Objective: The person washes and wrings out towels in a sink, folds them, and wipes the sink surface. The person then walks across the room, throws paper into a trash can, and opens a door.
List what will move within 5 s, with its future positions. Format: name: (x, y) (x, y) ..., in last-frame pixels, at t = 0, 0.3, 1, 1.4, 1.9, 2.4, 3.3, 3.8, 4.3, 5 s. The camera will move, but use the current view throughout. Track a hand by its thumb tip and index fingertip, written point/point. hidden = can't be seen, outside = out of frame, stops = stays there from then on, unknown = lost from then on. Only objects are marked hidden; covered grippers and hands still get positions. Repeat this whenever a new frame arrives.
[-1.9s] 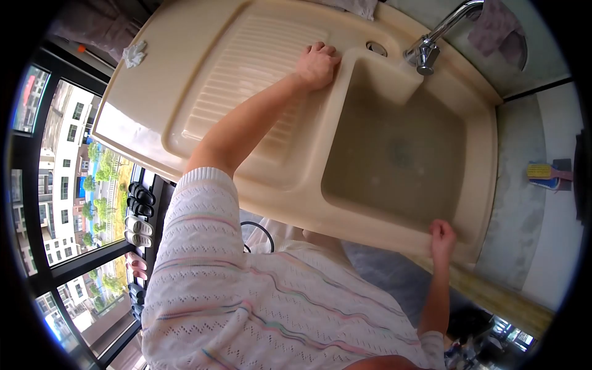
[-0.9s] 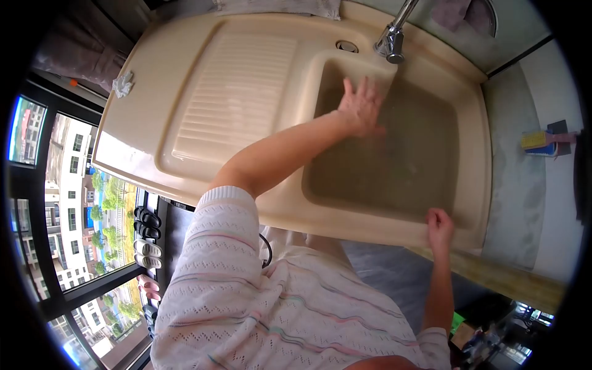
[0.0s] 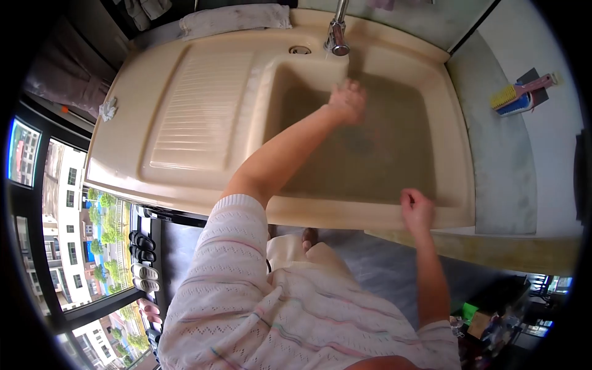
crumpled white tissue: (108, 109) (108, 109) (108, 109) (105, 110) (108, 122) (143, 147) (154, 181) (108, 159) (150, 121) (145, 80)
left hand: (361, 119)/(361, 88) (349, 95)/(354, 72) (295, 121)/(302, 101) (123, 108)/(117, 100) (113, 133)/(110, 124) (157, 176)/(152, 159) (150, 205)/(149, 196) (105, 172)/(103, 169) (137, 130)/(144, 117) (144, 87)/(141, 71)
right hand: (405, 195)/(404, 194) (407, 195)/(406, 194) (411, 191)/(409, 190) (375, 182)/(376, 185) (381, 187)/(383, 191) (369, 187)/(373, 188) (368, 186)/(373, 185) (373, 186)/(378, 186) (369, 190)/(372, 192) (369, 195)/(368, 199)

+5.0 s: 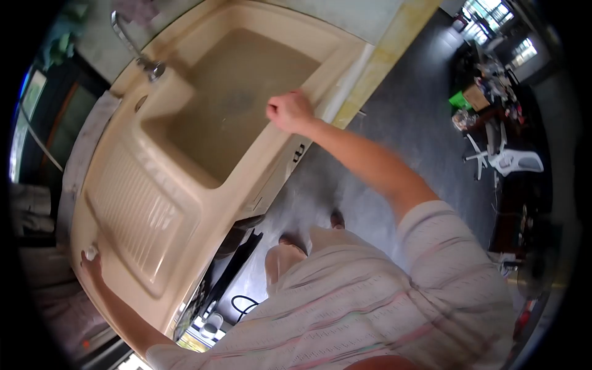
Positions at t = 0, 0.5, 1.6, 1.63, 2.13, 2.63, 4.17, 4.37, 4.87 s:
left hand: (95, 255)/(82, 249) (525, 150)/(533, 100) (549, 132)/(555, 136) (549, 135)/(555, 138) (559, 178)/(562, 183) (557, 177)/(559, 183) (568, 157)/(570, 162) (563, 161)/(565, 166) (503, 205)/(503, 205)
right hand: (270, 108)/(274, 112) (345, 147)/(345, 147) (448, 242)/(446, 243) (445, 245)/(443, 247) (515, 246)/(513, 245) (505, 248)/(504, 247) (568, 221)/(569, 216) (572, 221)/(573, 217) (530, 281)/(531, 280)

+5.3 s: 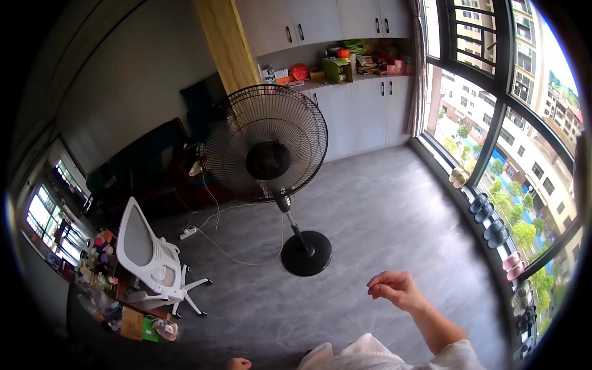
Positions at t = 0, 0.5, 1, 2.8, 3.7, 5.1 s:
silvery white paper wrappers: hidden hidden hidden (317, 85) (265, 136) (158, 172)
left hand: (248, 361)/(246, 360) (256, 340)/(255, 341) (323, 272)/(323, 275) (346, 176)/(348, 178) (266, 137)/(267, 139) (159, 171)/(158, 174)
right hand: (375, 287)/(369, 286) (372, 275)/(370, 274) (431, 215)/(429, 215) (324, 92)/(321, 89) (264, 131)/(263, 135) (159, 170)/(159, 172)

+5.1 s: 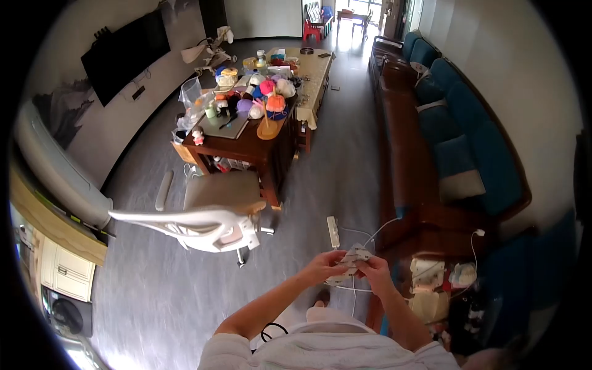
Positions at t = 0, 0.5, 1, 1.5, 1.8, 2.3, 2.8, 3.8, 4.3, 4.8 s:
silvery white paper wrappers: (351, 262) (353, 160) (360, 100) (366, 70) (360, 58) (367, 46) (359, 37) (340, 28) (319, 28) (304, 35)
left hand: (346, 268)/(350, 256) (355, 168)/(358, 170) (355, 94)/(360, 95) (364, 73)/(367, 73) (359, 57)/(360, 58) (368, 45)/(368, 46) (360, 35)/(360, 37) (339, 27)/(338, 28) (318, 28)/(318, 29) (302, 35)/(303, 36)
right hand: (358, 262)/(354, 260) (356, 164)/(353, 158) (364, 104)/(359, 99) (369, 66)/(366, 65) (361, 56)/(361, 57) (369, 45)/(369, 45) (360, 36)/(360, 36) (339, 28)/(339, 30) (329, 31)/(330, 32) (318, 32)/(319, 32)

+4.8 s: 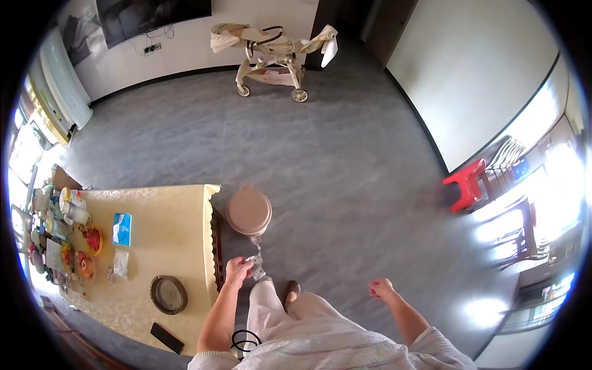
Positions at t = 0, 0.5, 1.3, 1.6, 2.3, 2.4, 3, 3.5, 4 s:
silvery white paper wrappers: (255, 267) (239, 243) (245, 211) hidden hidden hidden hidden hidden hidden
left hand: (253, 261)/(252, 262) (234, 240)/(234, 240) (249, 209)/(245, 211) (254, 205)/(247, 209) (231, 264)/(226, 262) (235, 263)/(229, 260) (244, 224)/(241, 224) (303, 126)/(300, 126) (318, 103)/(316, 104)
right hand: (369, 284)/(368, 289) (348, 279)/(348, 282) (331, 282)/(329, 286) (328, 282)/(327, 286) (351, 275)/(350, 278) (359, 278)/(358, 282) (374, 239)/(373, 242) (382, 195)/(381, 199) (405, 130)/(404, 131)

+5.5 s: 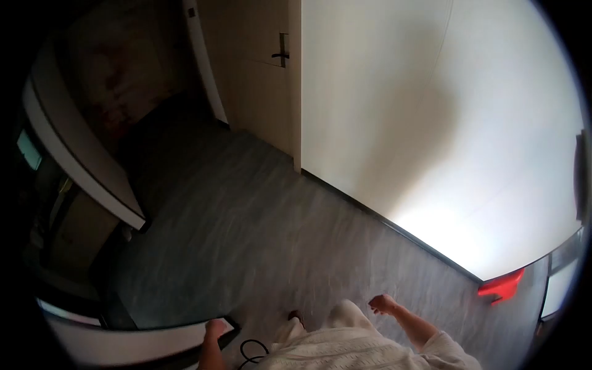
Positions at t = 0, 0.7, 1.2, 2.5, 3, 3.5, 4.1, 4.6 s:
beige door with black handle: (252, 69) (252, 69) (252, 69) (252, 69) (252, 69) (252, 69) (287, 23) (289, 26)
left hand: (225, 328)/(223, 328) (234, 148)/(234, 147) (269, 68)/(271, 66) (291, 54)/(286, 60) (294, 51)/(291, 56) (300, 53)/(298, 56) (304, 53)/(299, 57) (302, 46)/(299, 53)
right hand: (370, 304)/(370, 307) (340, 180)/(338, 181) (305, 202)/(304, 205) (310, 168)/(309, 172) (343, 103)/(344, 105) (330, 96)/(331, 98) (329, 92)/(330, 95) (328, 87)/(328, 90)

